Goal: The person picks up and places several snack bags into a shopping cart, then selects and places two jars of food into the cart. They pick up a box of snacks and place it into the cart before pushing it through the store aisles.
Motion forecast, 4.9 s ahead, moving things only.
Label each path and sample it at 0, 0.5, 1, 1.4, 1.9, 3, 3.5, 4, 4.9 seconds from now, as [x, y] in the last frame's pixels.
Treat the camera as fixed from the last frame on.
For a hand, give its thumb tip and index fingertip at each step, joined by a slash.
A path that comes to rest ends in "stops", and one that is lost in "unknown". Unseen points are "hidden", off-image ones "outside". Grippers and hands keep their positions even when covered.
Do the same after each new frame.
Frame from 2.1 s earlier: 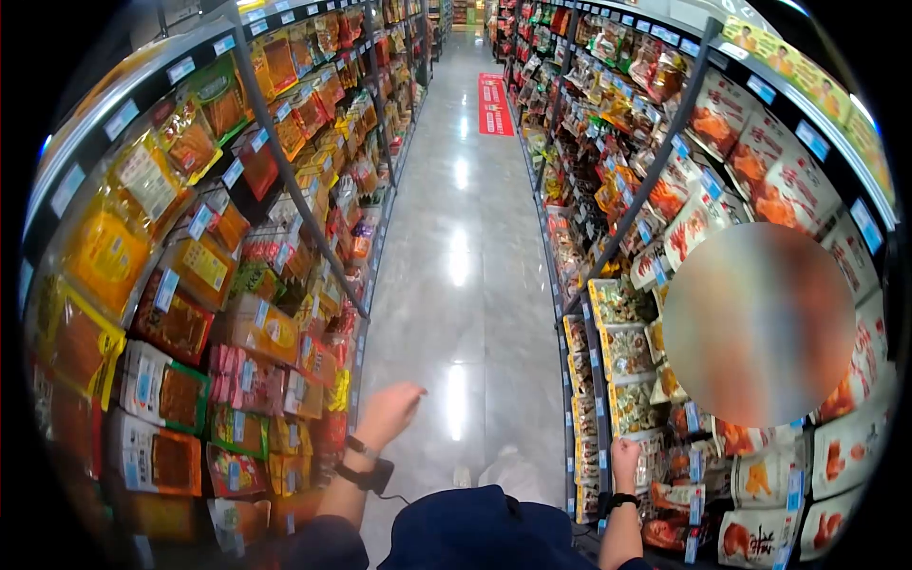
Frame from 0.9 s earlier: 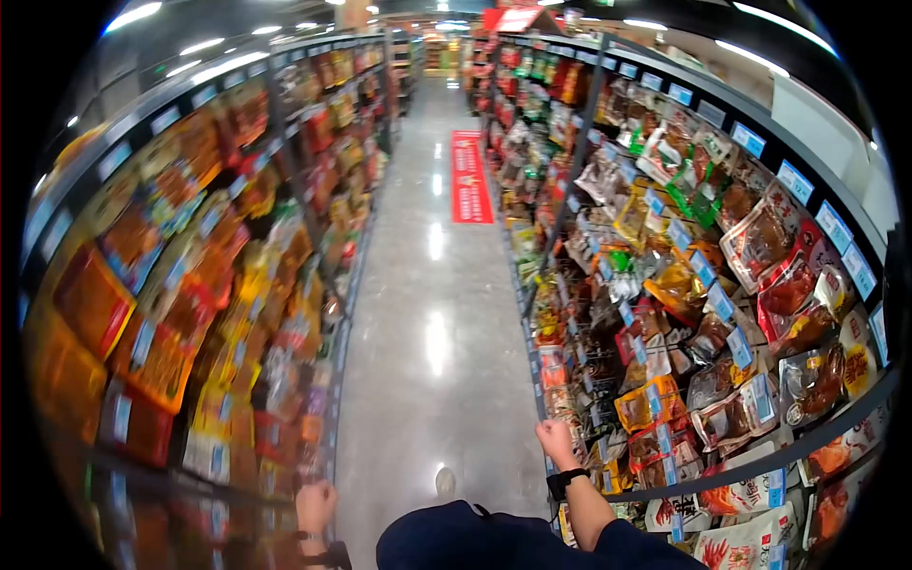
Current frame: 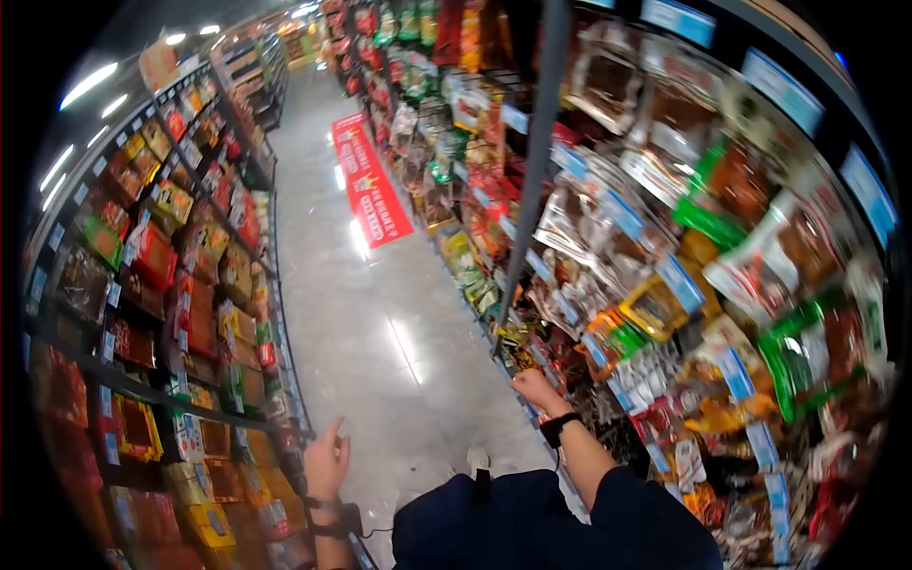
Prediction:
left hand: [346, 437]/[340, 418] [255, 330]/[254, 323] [285, 187]/[290, 174] [261, 176]/[261, 168] [250, 153]/[249, 150] [262, 100]/[262, 98] [286, 73]/[287, 71] [291, 72]/[292, 71] [368, 41]/[371, 40]
right hand: [510, 380]/[521, 386] [419, 262]/[430, 265] [386, 198]/[396, 202] [355, 156]/[362, 159] [333, 118]/[339, 120] [315, 86]/[319, 88] [329, 81]/[332, 84] [329, 65]/[331, 67] [381, 46]/[379, 50]

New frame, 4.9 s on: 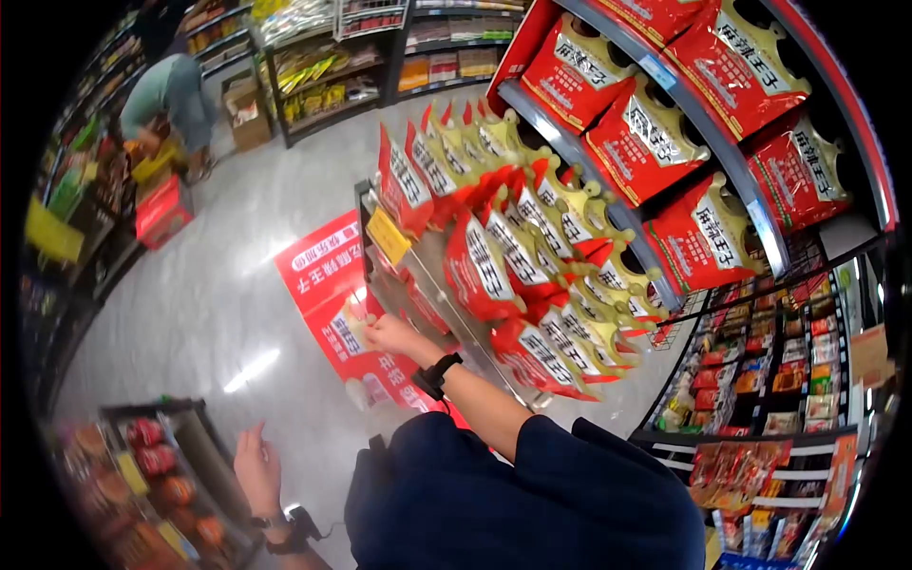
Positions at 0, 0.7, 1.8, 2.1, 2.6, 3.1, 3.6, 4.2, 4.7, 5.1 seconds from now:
left hand: [263, 442]/[260, 418] [191, 156]/[205, 141] outside outside outside outside outside outside outside outside
right hand: [355, 318]/[371, 336] [278, 155]/[285, 169] [433, 24]/[433, 34] [441, 18]/[439, 27] [472, 19]/[471, 26] [506, 23]/[506, 31] [528, 49]/[528, 54] [559, 39]/[561, 41] [578, 58]/[580, 59] [606, 59]/[607, 62]

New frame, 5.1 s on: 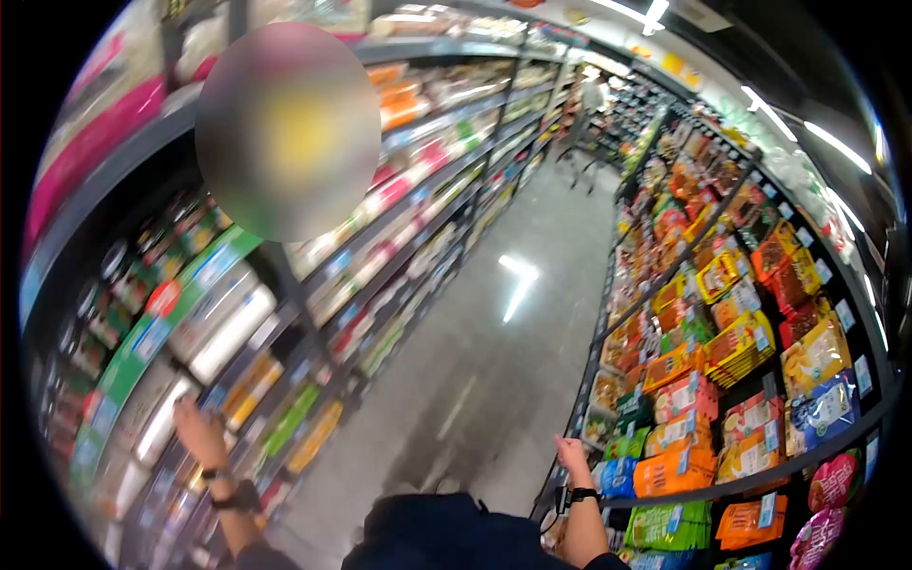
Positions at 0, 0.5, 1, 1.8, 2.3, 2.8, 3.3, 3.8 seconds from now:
metal shopping cart with green trim: [590, 147] [590, 147] [590, 147] [590, 147] [589, 159] [588, 173] [587, 188] [578, 211]
left hand: [206, 410]/[188, 392] [359, 328]/[357, 328] [466, 216]/[463, 214] [511, 234]/[503, 240] unknown
right hand: [552, 432]/[559, 447] [573, 333]/[579, 349] [608, 272]/[610, 280] [598, 237]/[606, 224] unknown

